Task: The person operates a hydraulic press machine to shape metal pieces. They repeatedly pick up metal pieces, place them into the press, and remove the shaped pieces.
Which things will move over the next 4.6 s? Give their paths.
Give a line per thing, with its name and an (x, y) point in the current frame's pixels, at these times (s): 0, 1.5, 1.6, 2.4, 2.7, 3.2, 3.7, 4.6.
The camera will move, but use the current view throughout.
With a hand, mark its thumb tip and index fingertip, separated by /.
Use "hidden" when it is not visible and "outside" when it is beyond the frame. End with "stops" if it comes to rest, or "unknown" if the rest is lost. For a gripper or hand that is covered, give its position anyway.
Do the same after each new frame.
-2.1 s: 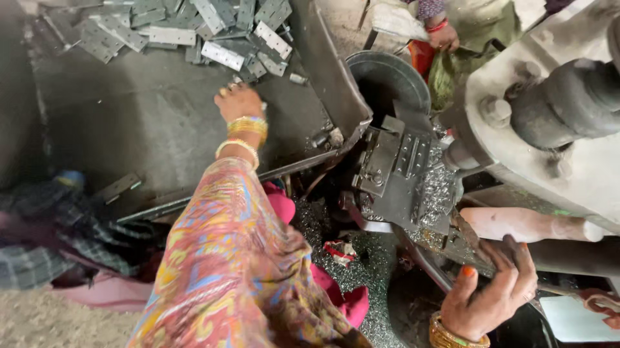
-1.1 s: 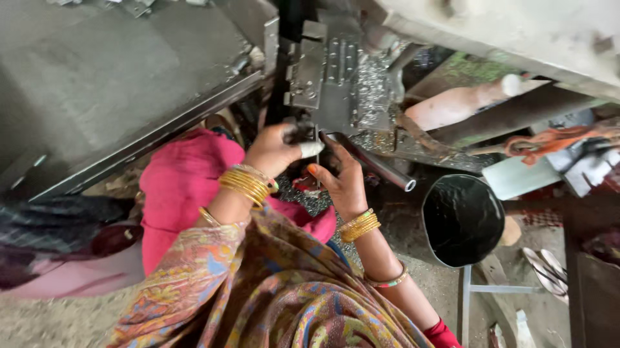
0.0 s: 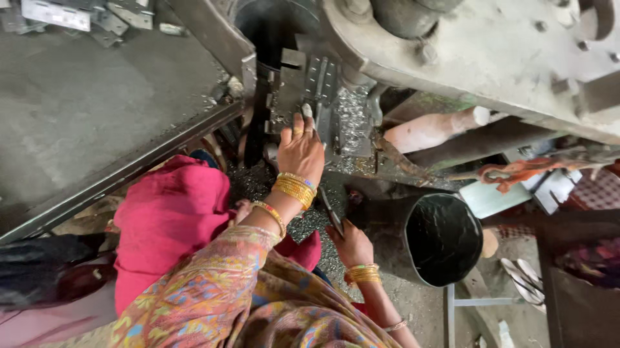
bent metal lever handle: (330, 215) (333, 199) (348, 195) (342, 183) (333, 190) (339, 202) (341, 198) (348, 220)
steel butt hinge: (318, 121) (317, 104) (317, 131) (318, 120) (318, 109) (318, 109) (317, 93) (316, 98)
left hand: (320, 141)/(309, 128) (317, 127)/(309, 107) (318, 163)/(307, 135) (327, 148)/(311, 141) (326, 134)/(314, 122) (312, 136)/(311, 130) (309, 126)/(307, 120) (256, 128)/(259, 119)
right hand: (327, 225)/(341, 228) (350, 199)/(370, 184) (371, 183)/(387, 161) (358, 174)/(369, 171) (345, 208)/(356, 217) (353, 210)/(356, 211) (354, 206)/(359, 203) (364, 218)/(379, 196)

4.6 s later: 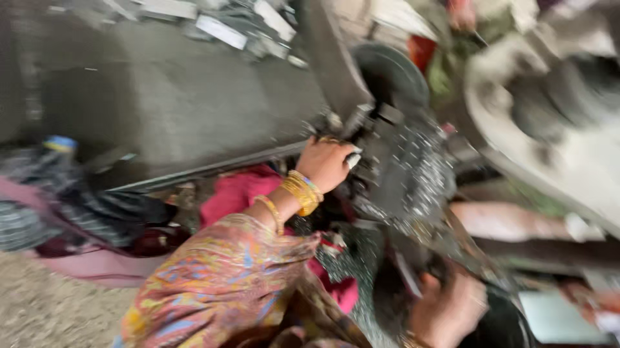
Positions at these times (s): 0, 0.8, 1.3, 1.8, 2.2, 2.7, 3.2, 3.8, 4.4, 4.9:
bent metal lever handle: (407, 273) (405, 243) (405, 243) (405, 243) (405, 243) (405, 243) (407, 246) (422, 265) (411, 261) (408, 264)
steel butt hinge: (412, 155) (412, 155) (412, 155) (412, 155) (412, 155) (412, 155) (412, 155) (412, 155) (446, 141) (449, 149)
steel butt hinge: hidden hidden hidden hidden hidden hidden (231, 108) (413, 183) (411, 173) (413, 177)
left hand: (346, 161)/(350, 154) (186, 25)/outside (235, 76)/(210, 85) (96, 50)/(54, 34) (217, 114)/(225, 101) (237, 49)/(212, 18) (227, 109)/(229, 100) (410, 206)/(401, 192) (404, 196)/(398, 195) (401, 194)/(396, 193)

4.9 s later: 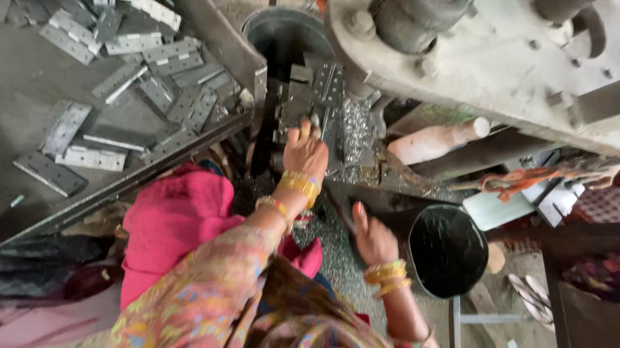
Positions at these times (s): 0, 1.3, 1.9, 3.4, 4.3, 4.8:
bent metal lever handle: (339, 208) (343, 213) (353, 214) (325, 213) (320, 218) (328, 213)
steel butt hinge: (323, 124) (322, 102) (326, 134) (317, 95) stops
steel butt hinge: (193, 106) (193, 106) (193, 106) (193, 106) (153, 92) (284, 115)
left hand: (317, 145)/(313, 145) (322, 143)/(312, 129) (333, 147)/(326, 149) (312, 135)/(310, 126) (170, 105)/(160, 93) (280, 141)/(280, 137)
right hand: (354, 212)/(360, 229) (361, 206)/(372, 198) (360, 190)/(369, 190) (342, 217)/(345, 230) (337, 216)/(342, 233) (337, 221)/(339, 233)

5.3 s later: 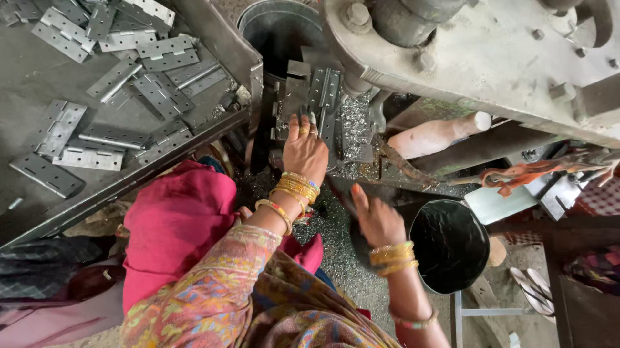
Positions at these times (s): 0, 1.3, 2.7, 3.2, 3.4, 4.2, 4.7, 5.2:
bent metal lever handle: (344, 201) (341, 216) (352, 203) (342, 197) (340, 194) (329, 213) stops
steel butt hinge: (325, 89) (327, 71) hidden hidden hidden hidden hidden hidden
steel butt hinge: (320, 128) (318, 110) (328, 158) (320, 138) (321, 135) (316, 114) (319, 100) (317, 89)
left hand: (319, 146)/(311, 141) (314, 130)/(312, 124) (319, 168)/(324, 157) (319, 163)/(312, 155) (314, 158)/(308, 162) (310, 141)/(308, 131) (309, 132)/(305, 118) (306, 128)/(307, 108)
right hand: (355, 206)/(363, 209) (348, 220)/(352, 216) (371, 186)/(374, 184) (354, 191)/(363, 192) (349, 186)/(362, 180) (342, 217)/(348, 239) (336, 219)/(342, 229) (339, 217)/(340, 230)

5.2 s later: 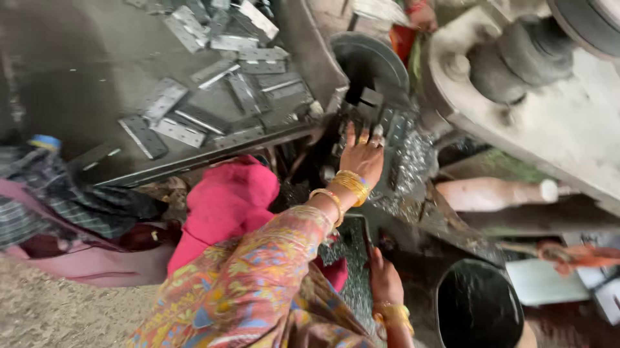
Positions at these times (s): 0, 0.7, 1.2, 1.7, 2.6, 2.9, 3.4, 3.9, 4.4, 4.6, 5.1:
bent metal lever handle: (369, 244) (367, 248) (364, 245) (382, 246) (383, 247) (387, 240) (389, 240) (381, 247) (380, 240) (372, 258) (377, 249)
steel butt hinge: (392, 129) (395, 131) (395, 131) (395, 131) (395, 131) (395, 131) (395, 131) (394, 129) (397, 120) (396, 109) (398, 96)
steel butt hinge: (249, 94) (239, 94) (270, 117) (386, 175) (387, 170) (387, 168) (391, 164) (384, 166) (384, 158) (389, 147) (395, 144)
left hand: (375, 160)/(381, 143) (244, 104)/(234, 84) (272, 123)/(280, 113) (386, 210)/(385, 185) (384, 186)/(380, 165) (384, 180)/(378, 170) (389, 183)/(378, 168) (384, 179)/(377, 159) (378, 170)/(373, 163) (381, 166)/(377, 158) (385, 159)/(386, 145)
right hand: (376, 253)/(372, 267) (371, 256)/(369, 265) (370, 258)/(369, 270) (381, 255)/(393, 263) (383, 258)/(396, 265) (386, 255)/(401, 263) (386, 253)/(401, 259) (377, 258)/(393, 269) (380, 257)/(395, 264) (371, 264)/(386, 272) (373, 263)/(388, 273)

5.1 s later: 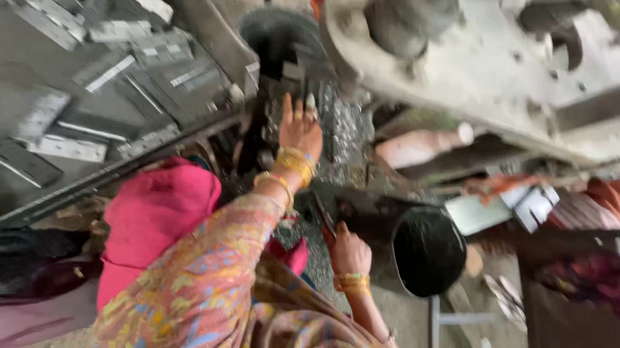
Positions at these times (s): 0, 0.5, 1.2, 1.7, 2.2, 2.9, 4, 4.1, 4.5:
bent metal lever handle: (324, 218) (317, 223) (339, 194) (332, 193) (322, 218) (323, 225) (329, 206) (329, 206) (331, 212)
steel butt hinge: (318, 108) (312, 97) (326, 134) (317, 131) (314, 129) (315, 107) (302, 100) stops
steel butt hinge: (194, 78) (194, 78) (194, 78) (194, 78) (194, 78) (194, 78) (178, 71) (182, 71) (198, 96)
left hand: (311, 127)/(309, 111) (301, 123)/(302, 112) (336, 143)/(332, 139) (311, 150)/(306, 146) (305, 152)/(303, 152) (306, 136)/(304, 130) (179, 84)/(165, 68) (181, 90)/(164, 72) (195, 99)/(190, 83)
right hand: (322, 234)/(339, 238) (313, 235)/(331, 236) (346, 179)/(363, 184) (329, 202)/(350, 195) (322, 232)/(337, 234) (320, 230)/(335, 234) (352, 184)/(377, 170) (350, 182)/(371, 169) (331, 213)/(346, 209)

